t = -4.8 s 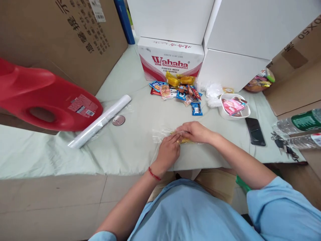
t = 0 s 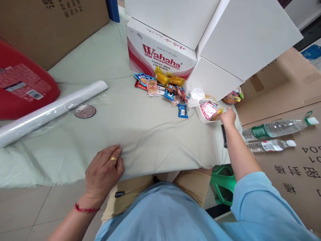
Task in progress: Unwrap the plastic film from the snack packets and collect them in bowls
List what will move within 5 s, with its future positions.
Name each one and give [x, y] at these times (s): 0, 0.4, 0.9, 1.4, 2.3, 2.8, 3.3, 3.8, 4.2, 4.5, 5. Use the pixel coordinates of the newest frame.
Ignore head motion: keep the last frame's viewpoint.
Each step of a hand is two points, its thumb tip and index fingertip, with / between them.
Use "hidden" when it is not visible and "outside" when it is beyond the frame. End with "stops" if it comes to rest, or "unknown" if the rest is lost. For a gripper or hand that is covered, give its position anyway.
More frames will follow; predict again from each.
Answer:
clear plastic film sheet: [195, 97] [195, 97] [193, 101] [199, 110] [173, 131] [175, 135] [173, 134] [173, 127] [171, 138] [171, 135] [173, 142]
left hand: [118, 157]/[125, 148] [119, 157]/[125, 149] [118, 157]/[125, 150] [120, 154]/[125, 148] [168, 125]/[165, 126] [168, 135]/[165, 135] [175, 139]/[173, 138] [166, 127]/[163, 129] [166, 125]/[163, 126] [171, 134]/[170, 117] [158, 118]/[155, 121]
right hand: [221, 114]/[224, 109] [219, 104]/[214, 101] [191, 108]/[192, 105] [203, 109]/[204, 110] [188, 133]/[191, 132] [187, 133]/[190, 131] [183, 129]/[184, 126] [185, 129]/[188, 131] [187, 133]/[190, 134] [181, 139]/[183, 140] [193, 136]/[196, 138]

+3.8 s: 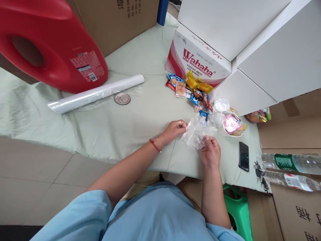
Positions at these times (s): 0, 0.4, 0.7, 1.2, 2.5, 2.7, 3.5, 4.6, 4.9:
clear plastic film sheet: [197, 132] [192, 142] [194, 139] [194, 146] [185, 148] [190, 145] [185, 145] [181, 142] [181, 142]
left hand: [189, 130]/[184, 131] [189, 128]/[186, 128] [191, 138]/[194, 121] [183, 120]/[179, 121] [165, 121]/[162, 117] [174, 141]/[179, 136] [180, 131]/[182, 124] [177, 120]/[179, 115] [177, 120]/[179, 115]
right hand: [206, 137]/[207, 139] [208, 142]/[209, 144] [201, 146]/[202, 147] [213, 146]/[214, 148] [199, 130]/[201, 133] [192, 116]/[193, 118] [221, 132]/[226, 128] [229, 111]/[235, 110] [233, 111]/[236, 114]

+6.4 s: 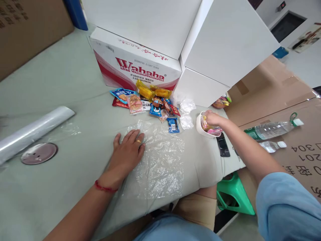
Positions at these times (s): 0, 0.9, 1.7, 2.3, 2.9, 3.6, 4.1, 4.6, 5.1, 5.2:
clear plastic film sheet: [158, 161] [158, 161] [158, 161] [158, 161] [159, 162] [155, 177] stops
yellow and white snack packet: [205, 122] [207, 122] [207, 127] stops
small pinkish clear snack packet: [164, 116] [164, 116] [164, 116] [164, 116] [164, 116] [171, 116] [160, 159] [165, 161] [154, 164] [158, 163]
left hand: [142, 143]/[144, 135] [142, 144]/[145, 136] [142, 144]/[145, 136] [143, 143]/[142, 130] [143, 144]/[142, 133] [144, 144]/[143, 134] [147, 150]/[146, 138] [136, 164]/[135, 148] [127, 176]/[135, 159] [119, 190]/[136, 171]
right hand: [206, 123]/[203, 118] [209, 119]/[210, 117] [212, 129]/[208, 125] [199, 127]/[194, 125] [169, 138]/[164, 135] [175, 116]/[174, 114] [160, 150]/[160, 150] [165, 168]/[162, 155] [160, 172]/[154, 160] [170, 179]/[165, 164]

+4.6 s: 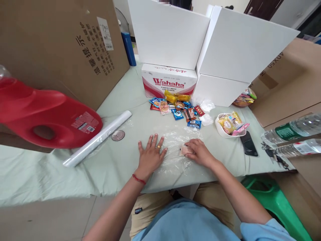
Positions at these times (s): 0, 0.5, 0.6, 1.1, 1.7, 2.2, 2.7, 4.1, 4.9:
clear plastic film sheet: [177, 154] [177, 154] [177, 154] [176, 144] [171, 142] [170, 143] [180, 150] [184, 148] [168, 147]
small pinkish clear snack packet: [186, 151] [178, 151] [180, 149] [179, 148] [181, 147] [181, 148] [178, 149] [185, 149] [168, 147]
left hand: [165, 148]/[164, 137] [159, 154]/[164, 144] [154, 162]/[165, 152] [158, 154]/[158, 155] [176, 160]/[183, 151] [179, 154]/[182, 148] [160, 150]/[161, 139] [184, 154]/[188, 152] [173, 170]/[179, 161]
right hand: [186, 155]/[183, 144] [182, 157]/[177, 147] [190, 162]/[186, 150] [198, 147]/[197, 148] [181, 131]/[178, 124] [179, 138]/[178, 139] [183, 157]/[177, 161] [194, 156]/[189, 150] [166, 146]/[170, 143]

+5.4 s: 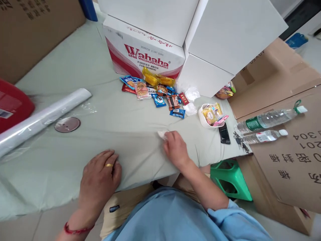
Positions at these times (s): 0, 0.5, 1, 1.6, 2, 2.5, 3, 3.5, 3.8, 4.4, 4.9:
clear plastic film sheet: [162, 135] [223, 109] [217, 112] [212, 100] stops
small pinkish clear snack packet: [162, 135] [223, 109] [217, 112] [212, 100] stops
crumpled plastic film piece: [190, 109] [190, 109] [190, 109] [190, 109] [190, 109] [202, 125] [172, 141] [173, 144] [180, 140] [173, 142] [171, 140]
left hand: [118, 163]/[121, 156] [117, 162]/[120, 157] [115, 161]/[118, 157] [116, 161]/[120, 156] [114, 162]/[117, 157] [111, 163]/[117, 158] [170, 141]/[172, 132] [171, 142]/[170, 140] [167, 135]/[164, 136] [164, 132]/[162, 136] [165, 135]/[163, 138]
right hand: [168, 142]/[164, 136] [225, 104]/[223, 104] [226, 103]/[222, 101] [208, 118]/[207, 117] [204, 108]/[204, 107] [200, 129]/[201, 129] [174, 137]/[173, 136] [177, 137]/[176, 138] [184, 134]/[184, 136] [181, 135]/[182, 135] [177, 138]/[181, 132]

